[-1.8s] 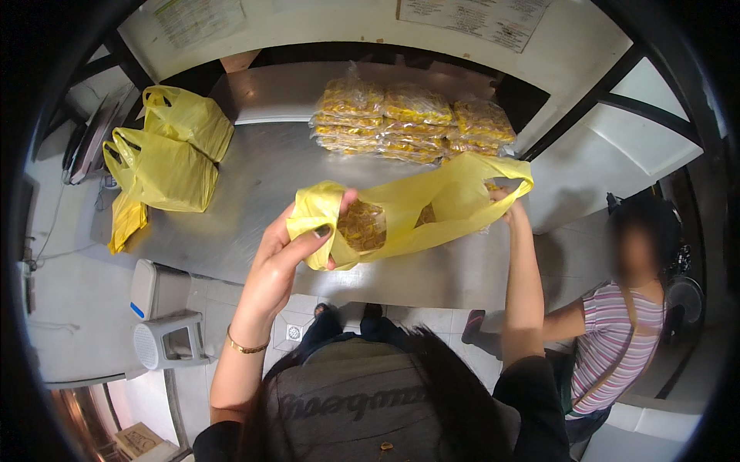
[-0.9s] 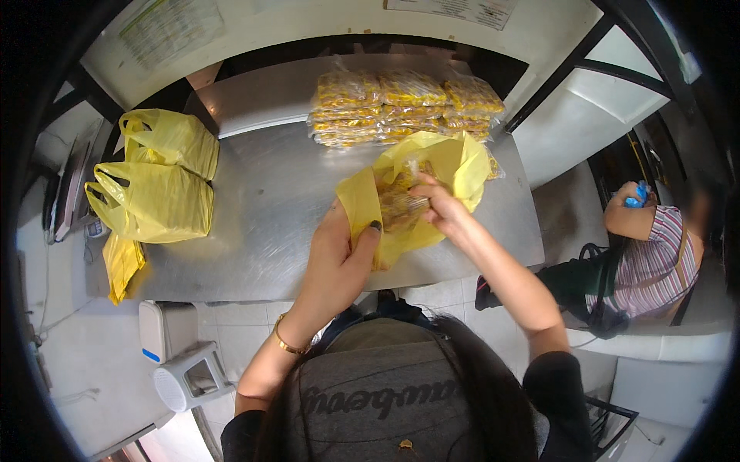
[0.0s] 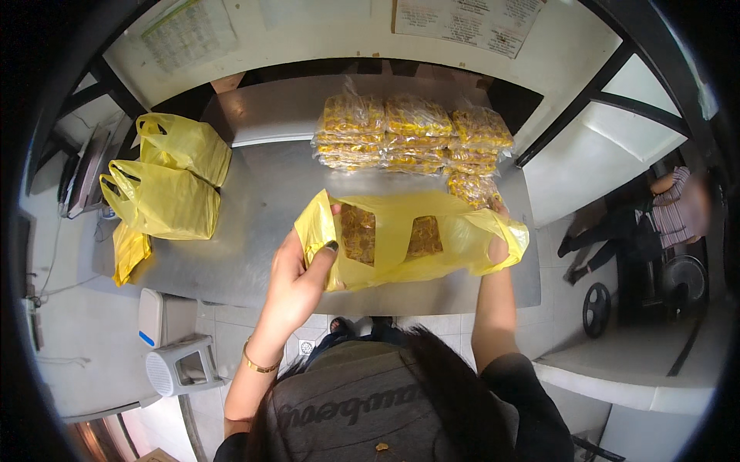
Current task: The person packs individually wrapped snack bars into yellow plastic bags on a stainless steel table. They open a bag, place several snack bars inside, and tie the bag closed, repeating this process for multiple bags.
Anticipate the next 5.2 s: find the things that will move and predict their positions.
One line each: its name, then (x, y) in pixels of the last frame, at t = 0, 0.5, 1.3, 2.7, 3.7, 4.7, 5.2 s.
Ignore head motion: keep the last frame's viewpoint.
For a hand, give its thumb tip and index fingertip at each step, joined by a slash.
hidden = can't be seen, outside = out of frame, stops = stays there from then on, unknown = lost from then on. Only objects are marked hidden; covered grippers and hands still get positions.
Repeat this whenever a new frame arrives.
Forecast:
yellow plastic bag: (407, 237) (402, 243) (392, 233) (404, 229) (395, 228) (409, 238) (410, 233)
clear pack of snack bars: (474, 189) (474, 190) (367, 235) hidden hidden hidden hidden
clear pack of snack bars: (481, 127) (481, 127) (481, 127) (480, 128) (407, 239) hidden hidden
left hand: (327, 252)/(329, 205) (324, 256)/(329, 215) (322, 221)/(333, 215) (332, 246)/(334, 237) (329, 229)/(339, 233) (329, 230)/(341, 230) (341, 228)/(346, 228)
right hand: (493, 198)/(481, 190) (492, 192)/(484, 185) (397, 237)/(402, 204) (486, 123)/(486, 128) (430, 224)/(428, 218) (501, 137)/(499, 138) (467, 139)/(480, 139)

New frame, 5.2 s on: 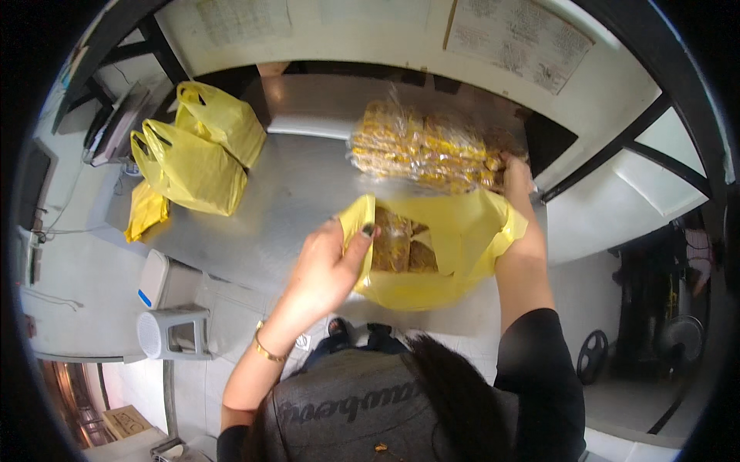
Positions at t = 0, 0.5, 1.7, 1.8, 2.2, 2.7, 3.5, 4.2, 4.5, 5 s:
yellow plastic bag: (428, 248) (423, 248) (394, 256) (388, 256) (396, 262) (400, 254) (391, 252) (414, 252) stops
clear pack of snack bars: (495, 162) (486, 162) hidden hidden hidden (544, 221) (423, 253) hidden hidden hidden
left hand: (363, 231)/(368, 232) (348, 242)/(349, 240) (359, 231)/(347, 237) (360, 230)/(348, 236) (368, 232)/(352, 235) (347, 243)/(355, 237) (341, 233)/(357, 226) (405, 276)/(409, 270) (415, 265)/(426, 247) (415, 263)/(427, 246)
right hand: (495, 167)/(508, 168) (488, 147)/(507, 149) (444, 110)/(447, 106) (445, 110)/(447, 106) (501, 122)/(499, 119) (553, 258)/(557, 231) (438, 235)/(443, 221) (423, 298)/(418, 288) (427, 317)/(422, 312) (421, 298)/(421, 291)

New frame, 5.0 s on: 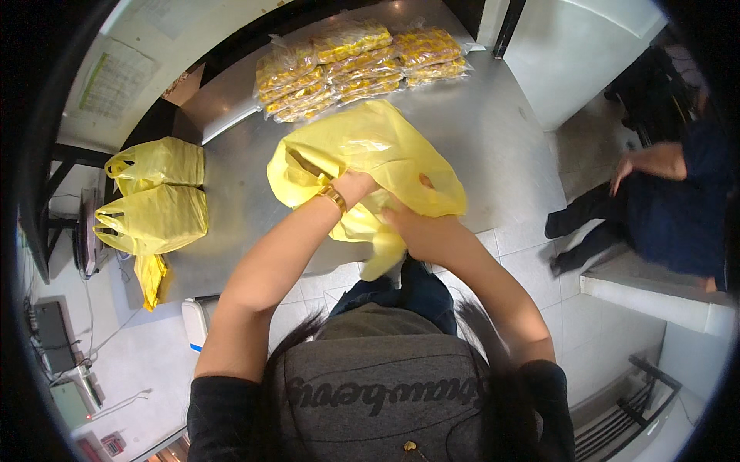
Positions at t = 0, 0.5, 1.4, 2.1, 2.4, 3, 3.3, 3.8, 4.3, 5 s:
yellow plastic bag: (370, 167) (370, 164) (366, 176) (346, 181) (333, 185) (296, 174) (279, 183) (337, 171) (340, 172) (350, 176)
clear pack of snack bars: (428, 47) (428, 47) (428, 47) (428, 59) (435, 53) (335, 220) (329, 181) (337, 194) (339, 183) (341, 188)
left hand: (385, 177)/(390, 154) (390, 167)/(392, 148) (332, 220)/(330, 193) (262, 230)/(250, 212) (248, 209)/(253, 196) (242, 238)/(232, 187) (239, 228)/(237, 177) (257, 222)/(256, 205) (338, 194)/(321, 175) (343, 195)/(331, 184)
right hand: (396, 210)/(394, 203) (394, 206)/(397, 205) (474, 51)/(485, 54) (423, 50)/(428, 53) (444, 46)/(443, 42) (364, 188)/(357, 186) (329, 172)/(343, 153) (350, 209)/(362, 174) (377, 246)/(376, 241) (407, 244)/(403, 245)

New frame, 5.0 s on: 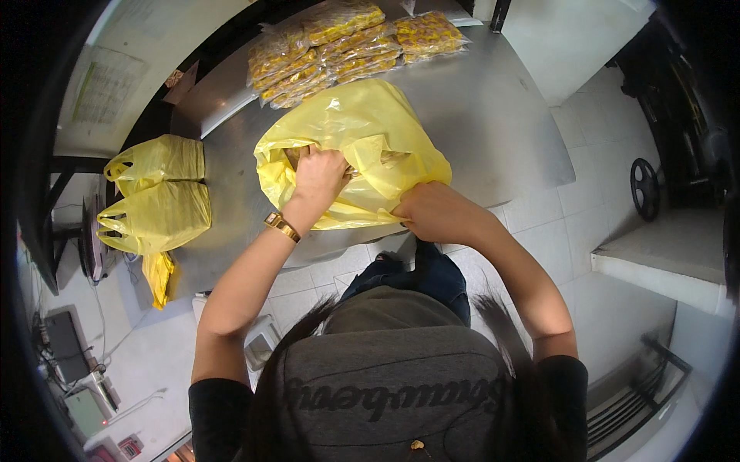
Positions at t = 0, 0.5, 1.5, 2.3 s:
yellow plastic bag: (350, 156) (355, 151) (357, 148) (376, 154)
clear pack of snack bars: (429, 33) (429, 33) (428, 36) outside
left hand: (345, 177)/(332, 166) (345, 176)/(336, 169) (312, 223)/(310, 208) (301, 149)/(296, 124)
right hand: (412, 223)/(409, 223) (411, 215)/(423, 210) (437, 37)/(439, 44) outside

